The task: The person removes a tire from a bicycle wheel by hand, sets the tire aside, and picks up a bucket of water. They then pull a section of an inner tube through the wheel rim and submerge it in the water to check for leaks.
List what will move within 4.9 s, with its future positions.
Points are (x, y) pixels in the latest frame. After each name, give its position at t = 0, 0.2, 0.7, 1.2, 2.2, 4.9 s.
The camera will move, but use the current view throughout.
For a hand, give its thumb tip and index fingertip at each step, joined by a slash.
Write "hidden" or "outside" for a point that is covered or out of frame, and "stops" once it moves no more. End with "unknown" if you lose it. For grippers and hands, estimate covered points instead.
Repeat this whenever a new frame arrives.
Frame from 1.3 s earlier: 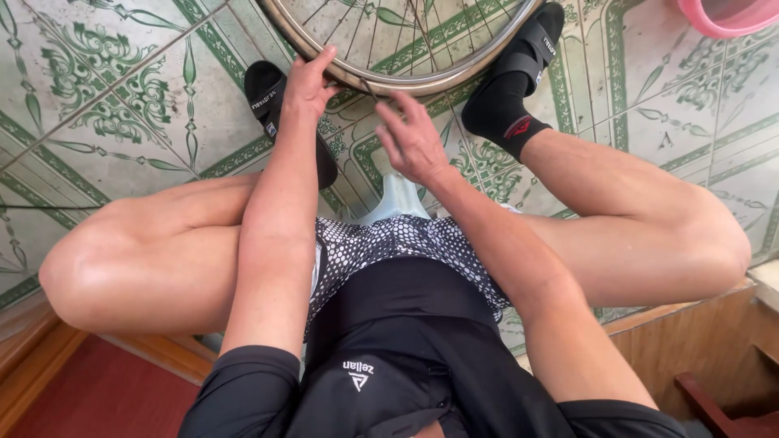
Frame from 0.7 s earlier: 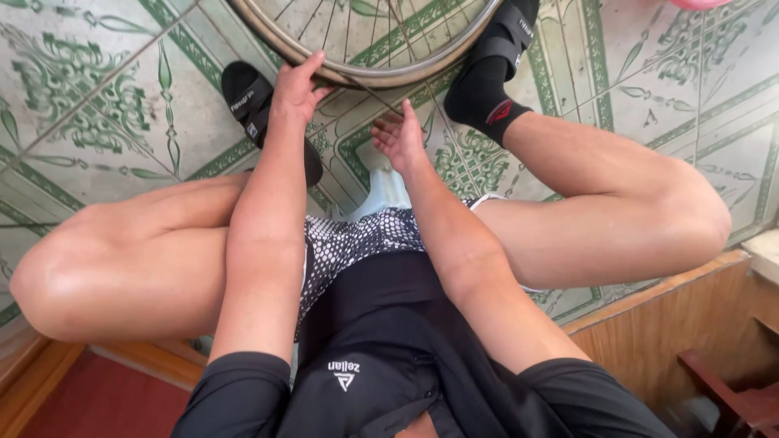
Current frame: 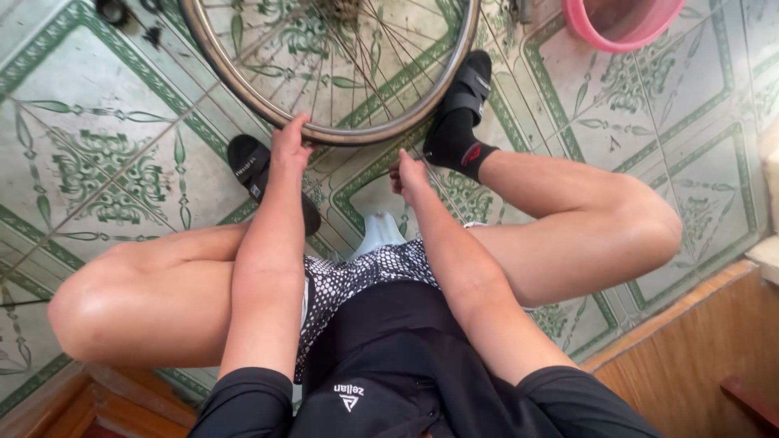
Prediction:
bicycle wheel with tire: (333, 18) (336, 9) outside outside outside hidden
thin metal prying tool: (410, 162) (412, 163) hidden hidden hidden outside
left hand: (304, 113)/(297, 111) (301, 113)/(295, 112) (274, 20)/(259, 16) outside (281, 108)/outside unknown
right hand: (400, 150)/(391, 169) (394, 155)/(388, 169) (398, 151)/(395, 160) (424, 126)/(434, 120) (555, 15)/outside outside

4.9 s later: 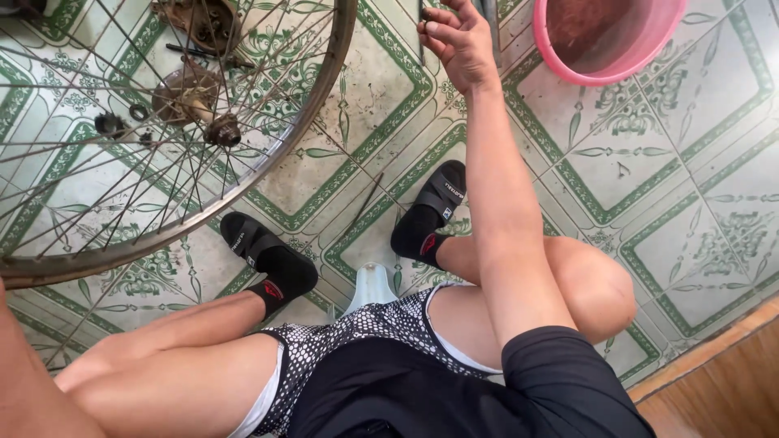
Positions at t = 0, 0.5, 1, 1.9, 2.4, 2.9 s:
bicycle wheel with tire: hidden hidden hidden (248, 171) (215, 170) (176, 199)
thin metal prying tool: (421, 32) outside outside hidden hidden hidden
right hand: (431, 24)/outside (427, 53)/(430, 25) outside unknown

